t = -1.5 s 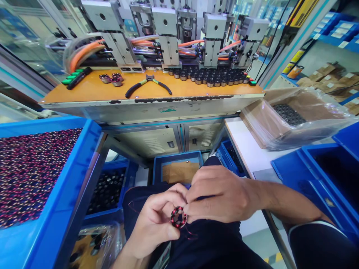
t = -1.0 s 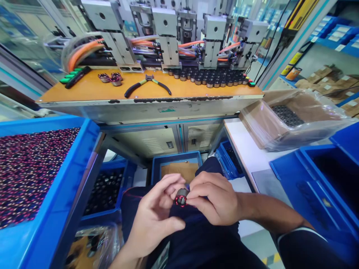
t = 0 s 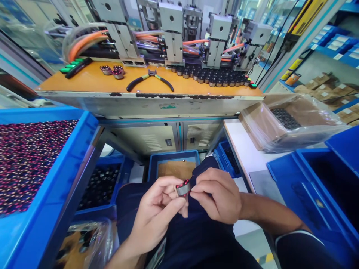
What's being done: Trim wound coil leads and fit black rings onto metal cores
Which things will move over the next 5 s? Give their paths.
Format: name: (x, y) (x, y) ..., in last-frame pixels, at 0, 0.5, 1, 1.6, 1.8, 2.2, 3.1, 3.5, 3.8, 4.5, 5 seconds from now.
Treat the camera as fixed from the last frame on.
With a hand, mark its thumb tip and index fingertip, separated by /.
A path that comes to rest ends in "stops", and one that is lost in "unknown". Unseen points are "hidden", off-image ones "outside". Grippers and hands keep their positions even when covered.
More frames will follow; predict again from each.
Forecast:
red wire wound coil: (183, 188) (187, 203) (185, 201) (185, 191) (187, 183) (182, 183) (190, 172) (185, 177) (185, 180) (177, 183) (144, 176)
left hand: (182, 199)/(182, 185) (178, 195)/(191, 199) (165, 190)/(191, 194) (168, 182)/(193, 184) (184, 189)/(189, 182) (180, 191)/(169, 186) (167, 181)/(160, 167) (185, 184)/(187, 170) (186, 187)/(187, 176) (173, 194)/(175, 184) (149, 185)/(145, 178)
right hand: (194, 191)/(194, 194) (194, 202)/(192, 203) (196, 199)/(193, 202) (195, 186)/(194, 193) (198, 183)/(196, 188) (195, 177)/(196, 185) (192, 174)/(194, 168) (192, 191)/(189, 178) (194, 180)/(194, 185) (180, 174)/(189, 184) (150, 104)/(161, 99)

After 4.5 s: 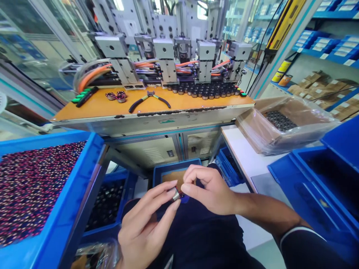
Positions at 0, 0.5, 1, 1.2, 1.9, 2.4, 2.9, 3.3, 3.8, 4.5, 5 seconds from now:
red wire wound coil: (177, 194) (147, 190) (120, 195) (135, 193) (147, 198) (146, 200) (149, 199) (149, 200) (153, 199) stops
green and black cutting pliers: (151, 97) (151, 97) (159, 103) (162, 105) (191, 206) (184, 209) (186, 208) (191, 202) (186, 210) stops
left hand: (174, 205)/(175, 195) (151, 199)/(147, 193) (124, 203)/(117, 196) (134, 201)/(131, 194) (148, 208)/(147, 201) (148, 210)/(147, 203) (149, 208)/(149, 202) (152, 207)/(128, 210) (155, 211)/(123, 212) (157, 210)/(131, 209) (157, 210)/(132, 209)
right hand: (179, 186)/(188, 195) (148, 124)/(158, 119) unknown

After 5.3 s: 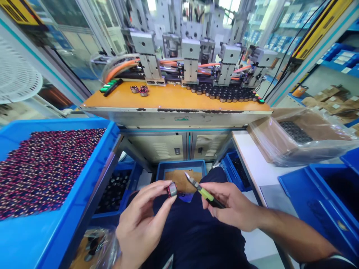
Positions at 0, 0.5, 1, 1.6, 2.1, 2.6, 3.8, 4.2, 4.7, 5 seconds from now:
red wire wound coil: (172, 190) (133, 206) outside outside hidden hidden hidden hidden hidden hidden
copper wire wound coil: (135, 89) (135, 89) (135, 89) (135, 89) (135, 89) (135, 90) (173, 188) (181, 205) (187, 190) (183, 192)
green and black cutting pliers: (203, 192) (180, 94) (175, 94) (167, 94) (171, 95) (171, 93) (175, 96) stops
left hand: (170, 199)/(163, 189) (126, 208)/(135, 198) outside outside (26, 143)/outside (135, 79)/(131, 76) (176, 201)/(168, 178) (186, 210)/(174, 185) (189, 202)/(162, 181) (186, 197)/(166, 182)
right hand: (211, 217)/(198, 204) (183, 104)/(181, 93) (170, 97)/(180, 95) (172, 98)/(175, 94) (168, 98)/(173, 95) (169, 98)/(173, 93) (187, 195)/(185, 195) (196, 214)/(193, 210) (196, 194)/(189, 184) (190, 195)/(189, 185)

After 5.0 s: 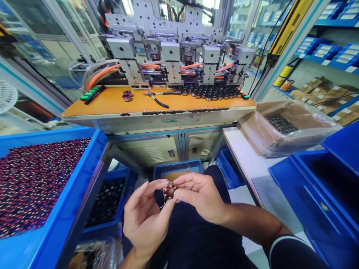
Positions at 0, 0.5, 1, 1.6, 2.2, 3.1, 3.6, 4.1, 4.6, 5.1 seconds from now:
copper wire wound coil: (170, 192) (160, 188) (171, 194) (171, 198) (172, 198) (173, 200) (179, 207) stops
left hand: (173, 197)/(145, 184) (164, 192)/(141, 174) (171, 201)/(151, 184) (171, 202)/(152, 180) (172, 204)/(169, 190) (173, 205)/(169, 191) (176, 215)/(176, 196) (178, 211)/(180, 196) (178, 214)/(179, 196) (178, 213)/(178, 198)
right hand: (173, 195)/(173, 185) (181, 237)/(179, 243) (171, 200)/(182, 194) (175, 199)/(182, 192) (172, 196)/(184, 193) (177, 203)/(188, 197) (175, 196)/(180, 193) (185, 188)/(182, 173) (179, 190)/(187, 193) (187, 196)/(187, 201)

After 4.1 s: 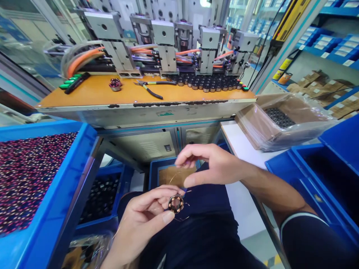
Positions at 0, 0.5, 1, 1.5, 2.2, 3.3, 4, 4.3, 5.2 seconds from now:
copper wire wound coil: (176, 203) (176, 204) (177, 204) (176, 204) (170, 200) (170, 206) (169, 211) stops
left hand: (174, 211)/(175, 194) (174, 213)/(175, 194) (174, 213)/(173, 197) (175, 212)/(174, 197) (169, 209)/(168, 193) (167, 215)/(170, 195) (169, 227)/(170, 203) (171, 223)/(172, 199) (166, 228)/(177, 204)
right hand: (181, 187)/(178, 171) (175, 189)/(183, 191) (184, 195)/(184, 200) (180, 196)/(183, 198) (178, 200)/(182, 202) (178, 199)/(181, 202) (181, 208)/(183, 213) (179, 212)/(182, 216) (185, 216)/(181, 211)

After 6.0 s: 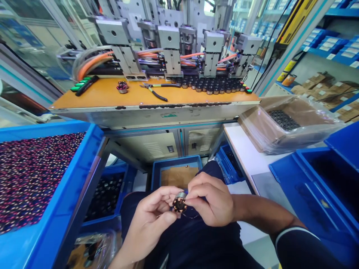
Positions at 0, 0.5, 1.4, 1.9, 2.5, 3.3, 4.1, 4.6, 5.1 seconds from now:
copper wire wound coil: (179, 204) (178, 200) (180, 202) (181, 188) (184, 195) (177, 185) (183, 188) (181, 186) (179, 187)
left hand: (179, 211)/(182, 193) (168, 228)/(161, 220) (153, 220)/(157, 201) (180, 196)/(180, 184) (179, 192)/(191, 198) (180, 194)/(169, 183) (159, 175)/(166, 173) (185, 194)/(182, 177) (179, 193)/(179, 182)
right hand: (189, 201)/(187, 201) (189, 196)/(188, 200) (192, 199)/(190, 202) (194, 189)/(193, 192) (193, 196)/(191, 198) (189, 187)/(193, 193) (181, 201)/(184, 185) (189, 190)/(188, 186) (194, 189)/(195, 193)

